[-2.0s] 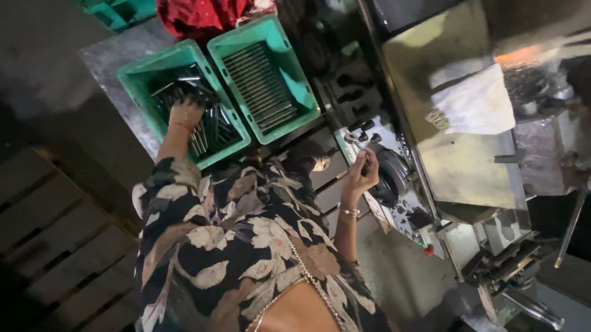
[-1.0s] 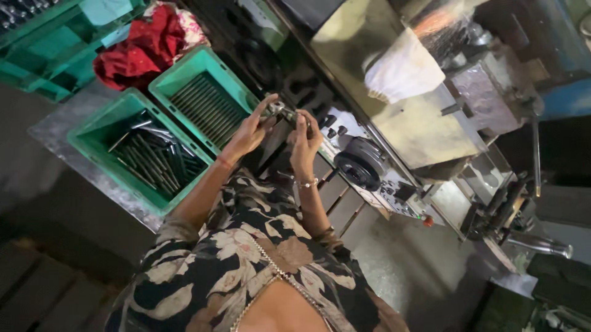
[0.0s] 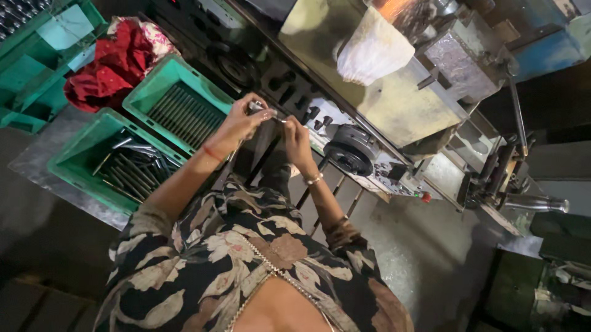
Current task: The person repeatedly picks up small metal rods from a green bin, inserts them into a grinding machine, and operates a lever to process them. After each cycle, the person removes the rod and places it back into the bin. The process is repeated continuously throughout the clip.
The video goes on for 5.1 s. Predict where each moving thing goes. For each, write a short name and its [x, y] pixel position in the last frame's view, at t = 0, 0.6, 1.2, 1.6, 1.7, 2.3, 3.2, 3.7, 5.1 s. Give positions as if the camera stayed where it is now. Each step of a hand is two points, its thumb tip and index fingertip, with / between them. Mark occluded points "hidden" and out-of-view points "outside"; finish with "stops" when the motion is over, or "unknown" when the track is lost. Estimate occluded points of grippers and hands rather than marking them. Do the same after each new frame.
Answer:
steel rod: [248, 123] [263, 134] [265, 138] [266, 141] [264, 142] [219, 153] [380, 52] [370, 42] [374, 40]
steel rod: hidden hidden hidden hidden hidden hidden [392, 29] hidden [373, 22]
ring-shaped metal clamp: [257, 107] [269, 122] [277, 118] [280, 117] [277, 120] [220, 130] [386, 33] hidden hidden
metal tailstock lever: [518, 115] [518, 115] [518, 115] [518, 115] [518, 115] [518, 115] [500, 130] [492, 137] [496, 138]
left hand: [273, 111]/[265, 110] [289, 126]/[281, 122] [287, 120]/[285, 121] [295, 120]/[289, 121] [293, 122]/[287, 123] [222, 122]/[218, 125] [407, 17]/[397, 21] outside [392, 4]/outside
right hand: [288, 121]/[284, 127] [294, 135]/[297, 127] [288, 144]/[285, 152] [297, 143]/[292, 153] [295, 144]/[289, 155] [310, 151]/[316, 157] [516, 157]/[511, 167] [501, 174]/[490, 184] [503, 182]/[491, 191]

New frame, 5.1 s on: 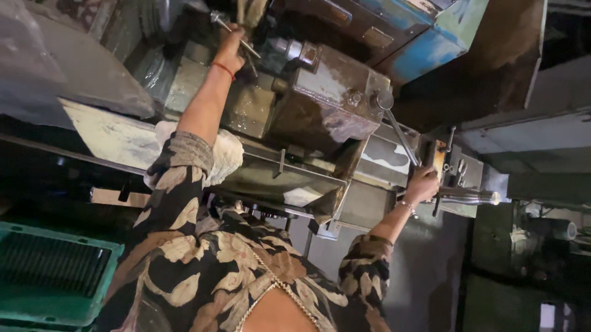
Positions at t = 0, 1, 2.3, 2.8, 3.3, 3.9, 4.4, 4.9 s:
steel rod: [248, 57] [244, 46] [244, 29] [244, 29] hidden hidden hidden hidden
steel rod: [238, 38] [242, 41] [221, 40] [127, 164] [67, 215] [69, 239] [50, 243] [130, 233]
ring-shaped metal clamp: hidden [219, 26] hidden [223, 2] hidden hidden hidden hidden
ring-shaped metal clamp: [216, 18] [224, 27] [219, 27] [129, 159] [67, 213] [73, 233] [47, 243] [152, 198]
metal tailstock lever: [401, 137] [404, 145] [410, 149] stops
left hand: [250, 13]/[240, 6] [250, 18]/[233, 10] [243, 43]/[238, 46] [146, 159]/[125, 162] [79, 194]/[87, 209] [91, 213]/[80, 231] [56, 214]/[68, 231] [141, 219]/[142, 215]
right hand: [434, 161]/[427, 171] [443, 163]/[433, 174] [337, 226]/[332, 227] [301, 190]/[296, 191] [111, 188]/[112, 202] [106, 204]/[104, 213] [71, 233]/[68, 221] [184, 204]/[181, 196]

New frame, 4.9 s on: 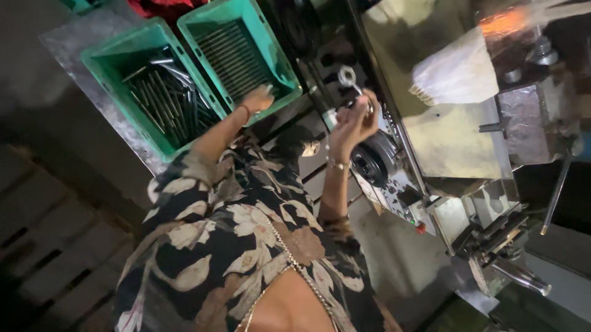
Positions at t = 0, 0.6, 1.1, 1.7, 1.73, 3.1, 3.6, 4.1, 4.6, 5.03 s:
steel rod: [266, 92] [263, 106] [263, 106] [263, 106] [263, 106] hidden hidden hidden hidden hidden
steel rod: hidden hidden hidden [261, 64] [268, 68] [293, 109] [284, 117] [306, 113] [322, 121] [317, 131]
ring-shaped metal clamp: [347, 76] [336, 127] [329, 128] [310, 96] [312, 93] [315, 84] [315, 98] [321, 95] [331, 112] [339, 112]
left hand: [281, 89]/[278, 88] [201, 97]/[192, 93] [197, 108]/[192, 96] [273, 82]/[268, 75] [278, 80]/[274, 78] [327, 92]/[319, 91] [327, 104]/[320, 106] [340, 108]/[334, 102] [352, 123]/[345, 115] [353, 125]/[348, 119]
right hand: [365, 98]/[364, 92] [354, 143]/[349, 138] [345, 144]/[343, 139] [329, 114]/[327, 107] [332, 112]/[329, 105] [337, 115]/[339, 112] [325, 125]/[335, 123] [341, 120]/[344, 112] [350, 136]/[348, 125] [345, 159]/[338, 162]

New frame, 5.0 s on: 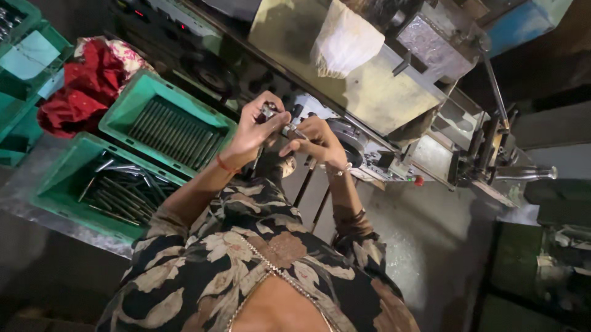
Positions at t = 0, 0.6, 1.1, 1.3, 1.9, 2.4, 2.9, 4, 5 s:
steel rod: [261, 136] [260, 131] [223, 110] [267, 85] [346, 28] [339, 37] [343, 27] [337, 1] [347, 2]
ring-shaped metal clamp: [269, 111] [263, 119] [224, 109] [266, 84] hidden hidden hidden hidden outside
metal tailstock lever: [496, 89] [496, 89] [496, 89] [496, 89] [471, 113] [468, 119] [468, 119] [476, 114] [476, 112]
left hand: [288, 115]/[281, 113] [282, 124]/[275, 124] [229, 115]/[219, 106] [278, 96]/[271, 87] outside outside outside outside outside
right hand: [294, 146]/[294, 152] [289, 153]/[291, 158] [337, 130]/[343, 135] [410, 123]/[413, 127] [475, 149]/[472, 156] [475, 158]/[466, 174] [471, 163]/[460, 176] [485, 157]/[476, 169] [473, 166]/[467, 172]

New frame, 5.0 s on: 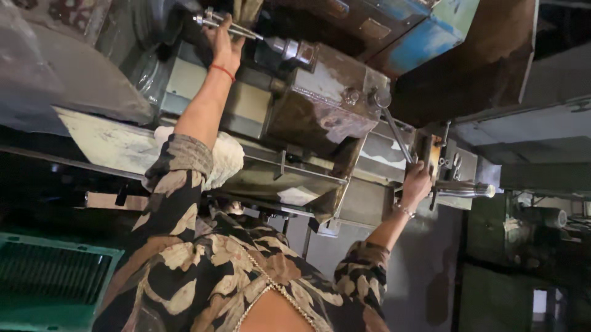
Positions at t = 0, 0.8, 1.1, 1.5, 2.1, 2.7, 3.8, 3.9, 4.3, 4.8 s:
steel rod: [227, 30] [238, 23] [177, 86] [96, 186] [51, 226] [25, 259] [105, 261] stops
ring-shaped metal clamp: [200, 20] [187, 55] [179, 73] [106, 176] [72, 202] [60, 221] [187, 192] [192, 198] [192, 206] [195, 214]
left hand: [231, 3]/[208, 0] outside [201, 80]/[196, 90] [124, 169]/[98, 176] [91, 177]/[90, 202] [75, 191]/[80, 212] [145, 216]/[149, 211] [98, 234]/[92, 222] [102, 280]/[87, 275] [74, 266]/[58, 276]
right hand: [422, 161]/[418, 166] [347, 220]/[340, 225] [336, 218]/[336, 212] [284, 173]/[281, 176] [118, 171]/[115, 179] [100, 192]/[95, 194] [216, 192]/[214, 187] [219, 199]/[216, 193] [218, 209]/[215, 204] [217, 215]/[216, 209]

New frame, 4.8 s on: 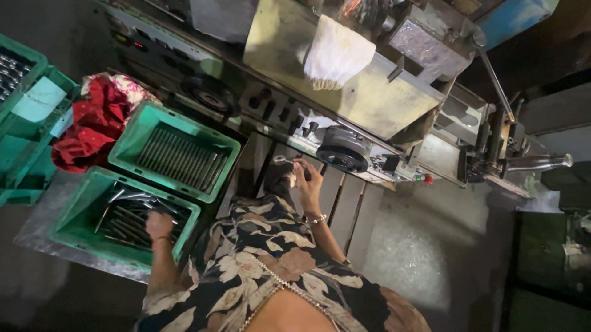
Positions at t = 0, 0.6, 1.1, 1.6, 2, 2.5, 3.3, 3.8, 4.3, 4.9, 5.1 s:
steel rod: [162, 221] [238, 149] [259, 149] [257, 140] [262, 139] [264, 145] [271, 152] [271, 150] [257, 164] [236, 141] [258, 111]
ring-shaped metal clamp: [280, 160] [252, 134] [262, 130] [270, 129] [266, 134] [267, 139] [273, 148] [276, 144] [268, 148] [247, 112] [268, 80]
left hand: [162, 202]/[148, 207] [240, 152]/[240, 143] [250, 134]/[253, 128] [261, 136]/[257, 124] [272, 140]/[269, 128] [283, 147]/[273, 138] [290, 152]/[282, 146] [286, 149]/[284, 149] [283, 152]/[279, 154] [260, 115]/[254, 114] [283, 84]/[277, 84]
right hand: [296, 165]/[294, 162] [272, 139]/[271, 135] [282, 137]/[279, 132] [291, 136]/[287, 132] [287, 142]/[286, 136] [299, 140]/[289, 152] [288, 166]/[295, 159] [286, 177]/[282, 181] [286, 171]/[283, 185] [331, 135]/[337, 138] [398, 114]/[399, 117]

